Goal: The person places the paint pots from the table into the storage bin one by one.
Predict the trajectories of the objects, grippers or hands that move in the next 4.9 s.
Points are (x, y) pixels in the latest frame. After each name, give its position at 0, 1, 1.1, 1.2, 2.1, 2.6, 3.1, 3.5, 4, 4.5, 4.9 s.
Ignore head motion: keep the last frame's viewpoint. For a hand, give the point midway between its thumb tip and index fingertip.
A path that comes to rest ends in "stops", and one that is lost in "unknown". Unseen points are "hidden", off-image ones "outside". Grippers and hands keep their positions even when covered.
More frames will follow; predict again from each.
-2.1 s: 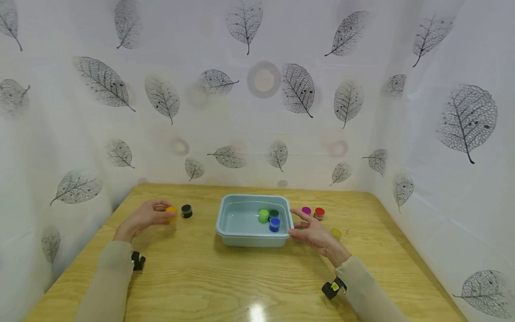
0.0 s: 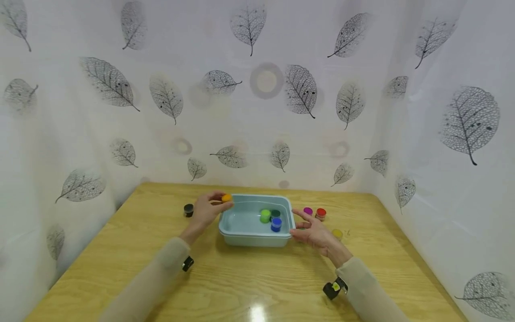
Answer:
orange paint pot: (227, 199) (246, 208) (248, 209) (250, 210) (257, 215) (259, 218) (262, 221) (263, 222) stops
left hand: (230, 200) (250, 209) (251, 210) (253, 211) (260, 218) (261, 221) (262, 225) (262, 226) (262, 227) (261, 226) (261, 222)

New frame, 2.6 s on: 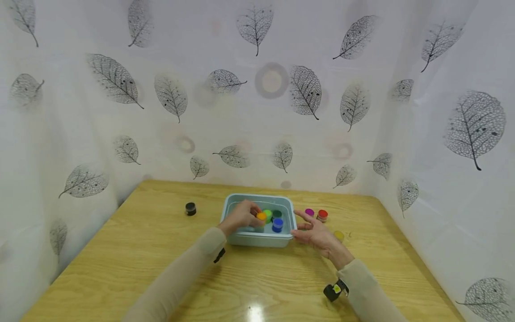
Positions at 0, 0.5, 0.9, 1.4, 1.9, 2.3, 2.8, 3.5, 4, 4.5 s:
left hand: (263, 221) (264, 225) (264, 226) (264, 227) (263, 226) (263, 222) (260, 207) (229, 193) (206, 190) (191, 197)

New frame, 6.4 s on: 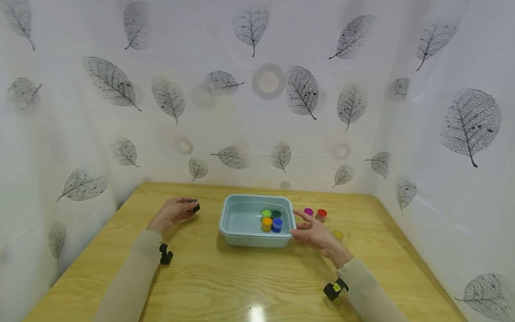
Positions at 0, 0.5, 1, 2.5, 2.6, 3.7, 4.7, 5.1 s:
black paint pot: (196, 207) (209, 202) (224, 199) (250, 204) (252, 205) (254, 214) stops
left hand: (194, 202) (207, 197) (224, 196) (252, 205) (253, 206) (256, 216) stops

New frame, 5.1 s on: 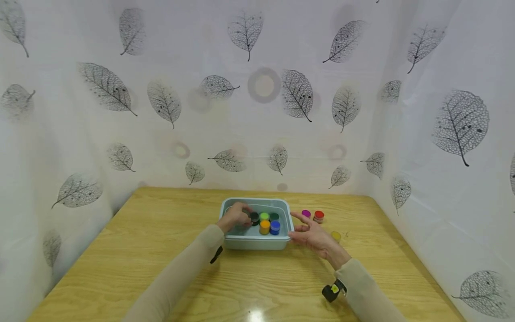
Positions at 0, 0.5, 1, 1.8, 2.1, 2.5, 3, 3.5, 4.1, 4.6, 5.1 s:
green paint pot: hidden hidden hidden (300, 237) (300, 237) (300, 237) (299, 238) (297, 244) (300, 236) (301, 223) (293, 219)
left hand: (250, 218) (253, 207) (251, 204) (227, 210) (222, 214) (222, 218) stops
right hand: (290, 224) (290, 224) (292, 224) (307, 217) (307, 222) (301, 228) (295, 234) (295, 244) (297, 236) (297, 221) (289, 218)

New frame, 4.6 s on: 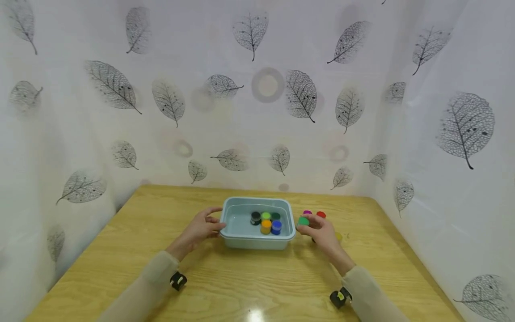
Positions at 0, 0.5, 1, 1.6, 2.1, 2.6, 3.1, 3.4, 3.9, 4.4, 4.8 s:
green paint pot: (303, 224) (295, 219) (277, 223) (268, 220) (259, 219) (257, 222) stops
right hand: (299, 222) (291, 218) (274, 222) (264, 220) (256, 219) (253, 221) (252, 226) (253, 227) (253, 226) (256, 223) (263, 215)

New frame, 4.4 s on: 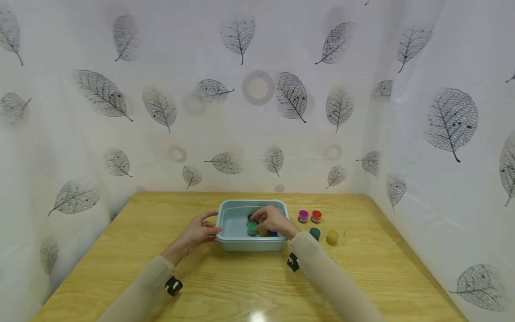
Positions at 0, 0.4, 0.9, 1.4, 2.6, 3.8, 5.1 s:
dark teal paint pot: (315, 234) (315, 234) (315, 234) (315, 234) (315, 234) (308, 227) (289, 212)
right hand: (252, 225) (258, 217) (273, 213) (295, 210) (312, 225) (306, 227) (285, 213)

